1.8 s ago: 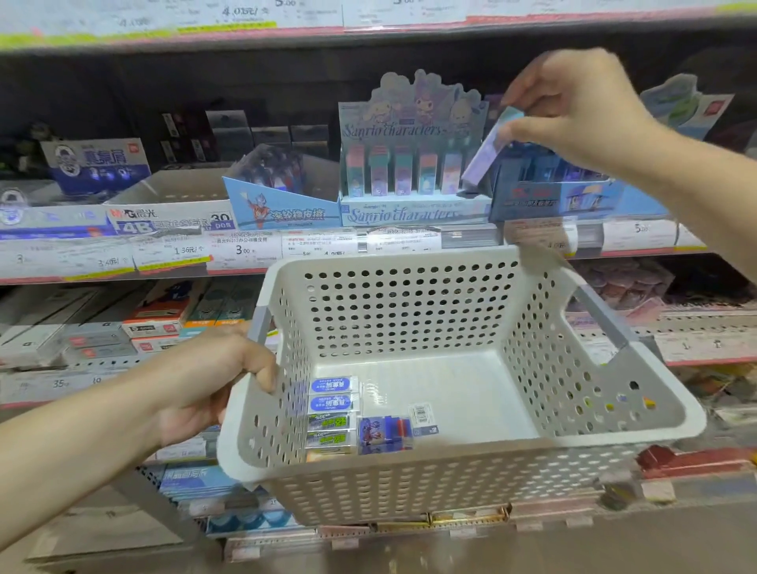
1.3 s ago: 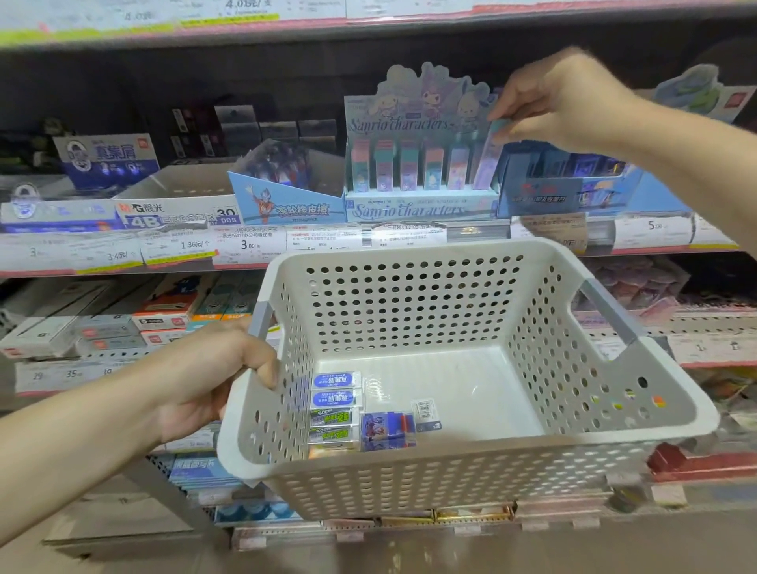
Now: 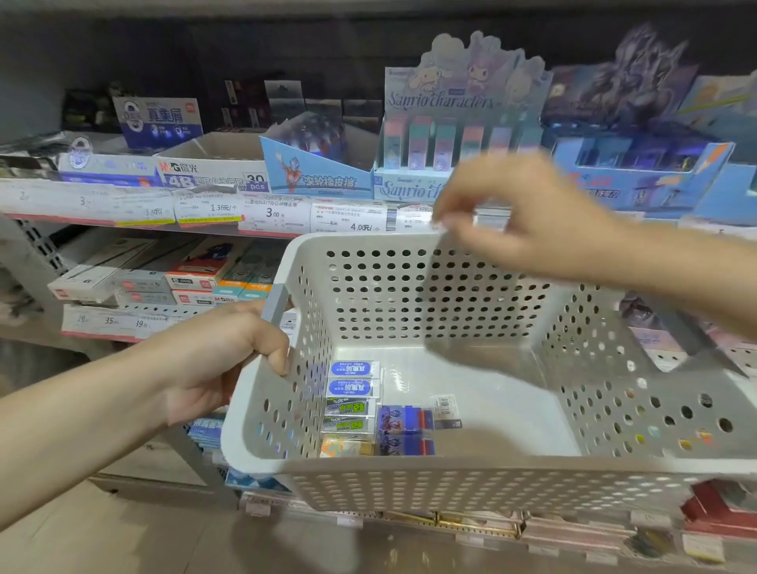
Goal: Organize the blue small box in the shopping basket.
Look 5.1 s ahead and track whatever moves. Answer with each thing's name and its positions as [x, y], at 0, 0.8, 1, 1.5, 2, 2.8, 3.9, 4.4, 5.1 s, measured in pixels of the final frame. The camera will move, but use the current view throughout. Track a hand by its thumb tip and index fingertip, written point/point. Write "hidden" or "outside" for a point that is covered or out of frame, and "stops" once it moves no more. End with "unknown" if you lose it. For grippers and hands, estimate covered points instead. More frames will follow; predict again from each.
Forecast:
white perforated shopping basket: [467, 379] [313, 362] [285, 357] [264, 342] [280, 326] [281, 324] [292, 328] stops
small dark blue eraser box with red end: [405, 419] [299, 405] [262, 360] [302, 125] [310, 141] [316, 144] [278, 138] [278, 138] hidden
small dark blue eraser box with red end: [406, 446] [406, 446] [406, 446] [406, 446] [406, 446] [406, 446] [288, 401] [285, 392] [366, 122]
left hand: [274, 381]/[301, 358] [144, 357]/[198, 329] [97, 348]/[195, 316] [110, 313]/[198, 284] [116, 308]/[200, 284] [118, 314]/[201, 286] [124, 312]/[206, 286] [121, 317]/[208, 291] [114, 316]/[206, 286]
right hand: [443, 215]/[434, 224] [311, 413]/[336, 412] [285, 367]/[305, 370] [318, 111]/[330, 109] [317, 147]/[327, 152] [334, 154]/[342, 162] [306, 399]/[323, 395] [293, 382]/[287, 373] [352, 119]/[373, 127]

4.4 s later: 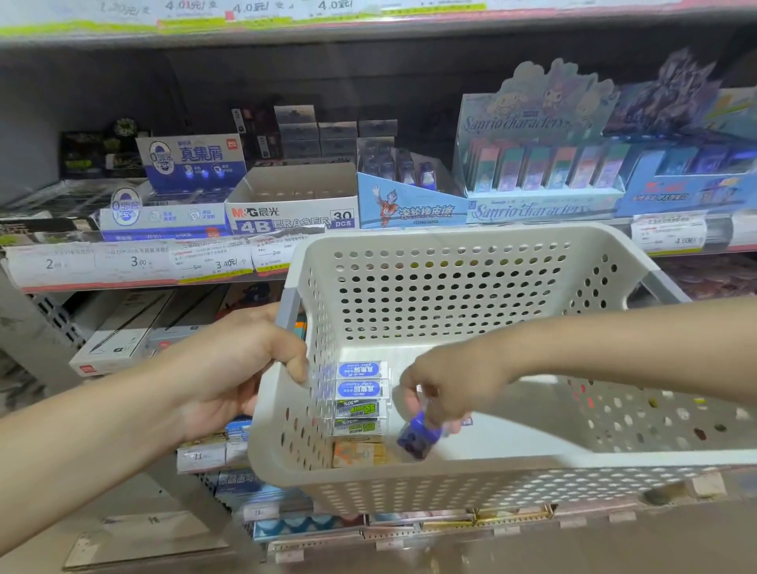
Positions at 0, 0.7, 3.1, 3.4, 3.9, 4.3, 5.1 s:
white perforated shopping basket: [475, 369] [476, 374] [462, 374] [456, 367] [453, 368] [455, 369] [459, 364]
small dark blue eraser box with red end: [420, 434] [460, 150] [452, 181] stops
small dark blue eraser box with red end: hidden hidden [414, 459] [416, 249] [431, 137] [424, 174] [424, 175]
left hand: [294, 395]/[347, 346] [292, 396]/[342, 340] [284, 401]/[335, 352] [277, 392]/[336, 344] [275, 400]/[329, 349] [278, 407]/[319, 348] [281, 391]/[332, 340]
right hand: [426, 422]/[418, 414] [451, 148]/[464, 154] [432, 463]/[435, 458] [422, 233]/[420, 245] [429, 128]/[435, 130] [419, 162]/[418, 169] [406, 163]/[414, 173]

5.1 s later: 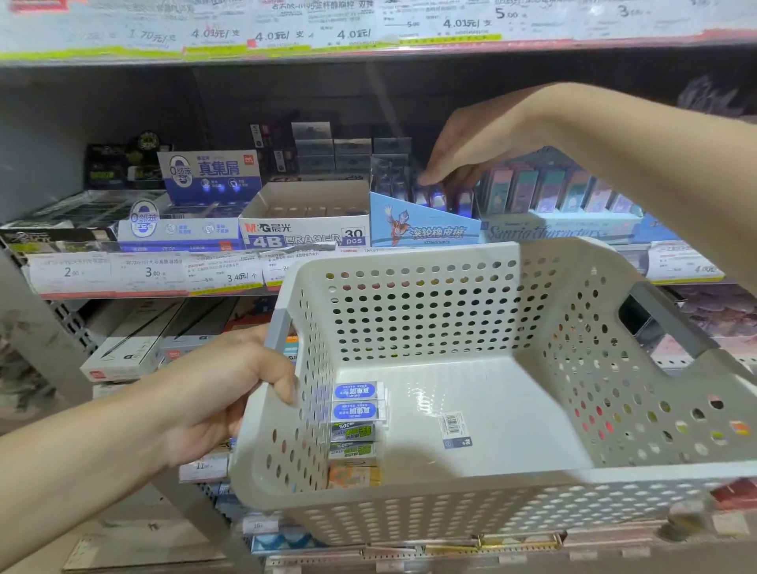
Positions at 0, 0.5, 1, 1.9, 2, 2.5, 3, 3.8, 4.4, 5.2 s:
white perforated shopping basket: [467, 391] [466, 391] [462, 397] [507, 406] [504, 410] [359, 437] [136, 459] [140, 395] [168, 387] [143, 385]
pair of blue and white erasers: [356, 400] [356, 400] [356, 400] [356, 400] [356, 400] [300, 408] [202, 401] [212, 194] [226, 205] hidden
left hand: [284, 412]/[338, 358] [281, 410]/[339, 365] [276, 414]/[323, 365] [325, 426]/[355, 378] [319, 430]/[349, 382] [161, 456]/[230, 403] outside/[56, 404] outside/[36, 356] outside/[52, 355] outside/[39, 353]
right hand: [419, 183]/[426, 192] [429, 189]/[431, 188] [418, 187]/[422, 182] [394, 428]/[352, 379] [391, 429]/[344, 383] [315, 431]/[304, 409] [169, 439]/[197, 397] [180, 208]/[203, 198] [180, 211]/[206, 210] [96, 245]/[107, 252]

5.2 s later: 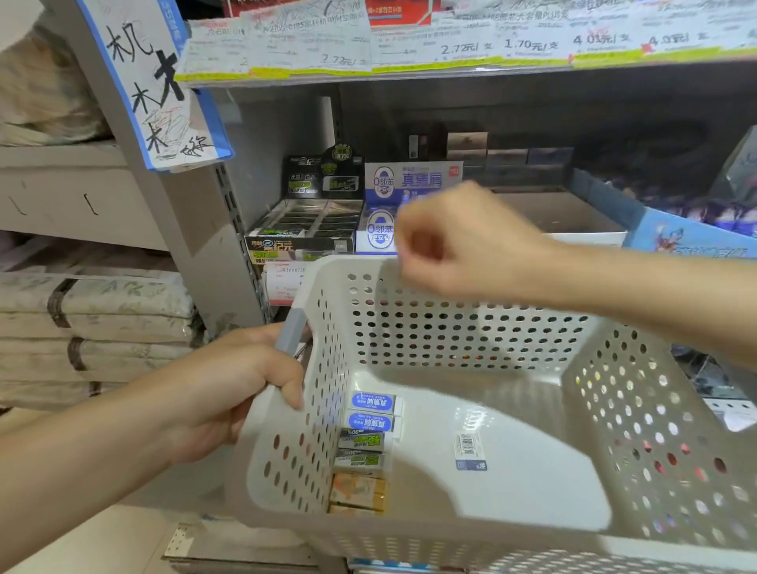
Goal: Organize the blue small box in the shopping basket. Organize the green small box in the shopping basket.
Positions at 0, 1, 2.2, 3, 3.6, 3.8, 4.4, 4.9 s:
white perforated shopping basket: [485, 411] [489, 421] [474, 415] [472, 423] [456, 424] [438, 426] [403, 423] [392, 420]
pair of blue and white erasers: [373, 412] [383, 414] [456, 209] [435, 221] [435, 221] [435, 221] hidden hidden
pair of green and black erasers: [361, 450] [361, 450] [361, 450] [361, 450] [325, 445] [304, 360] [320, 222] [316, 221]
left hand: [290, 422]/[354, 366] [299, 430]/[359, 374] [280, 423]/[342, 363] [279, 437]/[339, 366] [258, 450]/[326, 376] [242, 447]/[309, 378] [191, 466]/[265, 402] [177, 468]/[256, 402]
right hand: [400, 259]/[404, 266] [402, 432]/[411, 408] [443, 216]/[441, 211] [356, 498]/[374, 445] [348, 469]/[368, 434] [335, 377]/[358, 349] [313, 224]/[325, 230] [352, 208]/[299, 218]

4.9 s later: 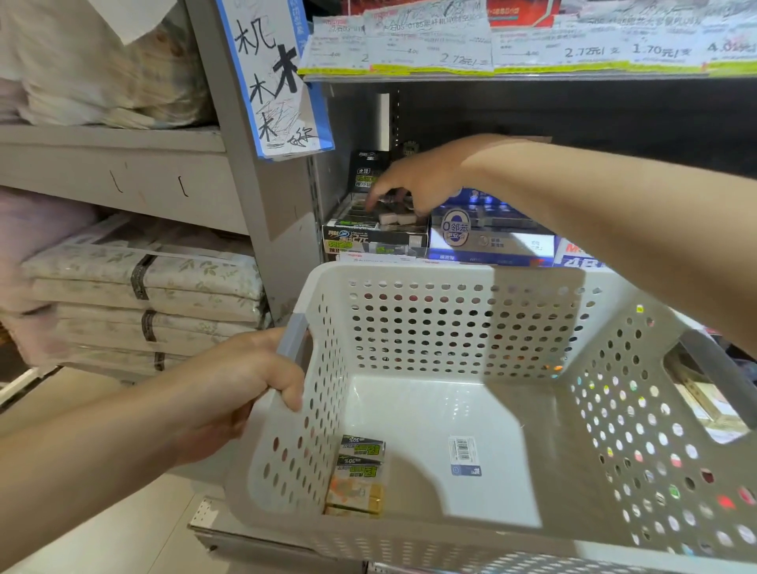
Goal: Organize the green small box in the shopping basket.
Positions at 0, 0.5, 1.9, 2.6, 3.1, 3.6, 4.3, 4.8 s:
white perforated shopping basket: [483, 414] [479, 416] [500, 428] [503, 429] [504, 431] [490, 422] [478, 410] [484, 416]
pair of green and black erasers: [394, 215] [377, 216] [409, 227] [409, 227] [409, 227] hidden hidden hidden
pair of green and black erasers: [360, 457] [360, 457] [360, 457] [360, 457] [404, 436] [385, 187] [363, 208] [368, 214]
left hand: [282, 438]/[345, 384] [283, 428]/[345, 372] [319, 431]/[368, 372] [312, 444]/[372, 389] [314, 437]/[374, 383] [295, 435]/[352, 379] [290, 424]/[343, 371] [296, 423]/[353, 376]
right hand: [424, 205]/[369, 211] [363, 215]/[369, 207] [380, 463]/[366, 429] [399, 411]/[363, 414] [405, 448]/[412, 430] [386, 203]/[408, 180] [370, 207]/[358, 209] [387, 199]/[359, 199]

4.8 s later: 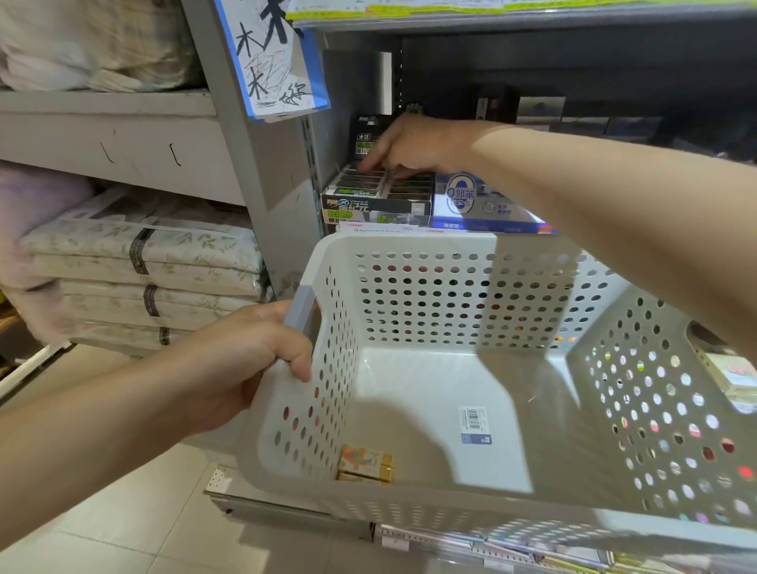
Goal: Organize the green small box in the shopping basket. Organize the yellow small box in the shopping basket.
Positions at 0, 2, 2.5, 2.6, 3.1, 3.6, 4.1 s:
white perforated shopping basket: [487, 386] [705, 414] [697, 419] [697, 418] [678, 412] [671, 407] [668, 407]
pair of green and black erasers: [368, 181] [416, 182] stops
small yellow eraser box: [367, 463] [516, 455] [694, 162] [672, 166] [634, 179] [591, 189] [586, 187]
left hand: [295, 394]/[353, 348] [498, 399]/[532, 339] [498, 408]/[538, 353] [494, 407]/[533, 354] [480, 400]/[511, 347] [471, 395]/[508, 349] [474, 402]/[511, 357]
right hand: [388, 167]/[359, 167] [518, 457]/[561, 444] [639, 182]/[671, 175] [625, 185]/[652, 176] [607, 197]/[588, 185] [584, 189]/[558, 186] [575, 188]/[555, 187]

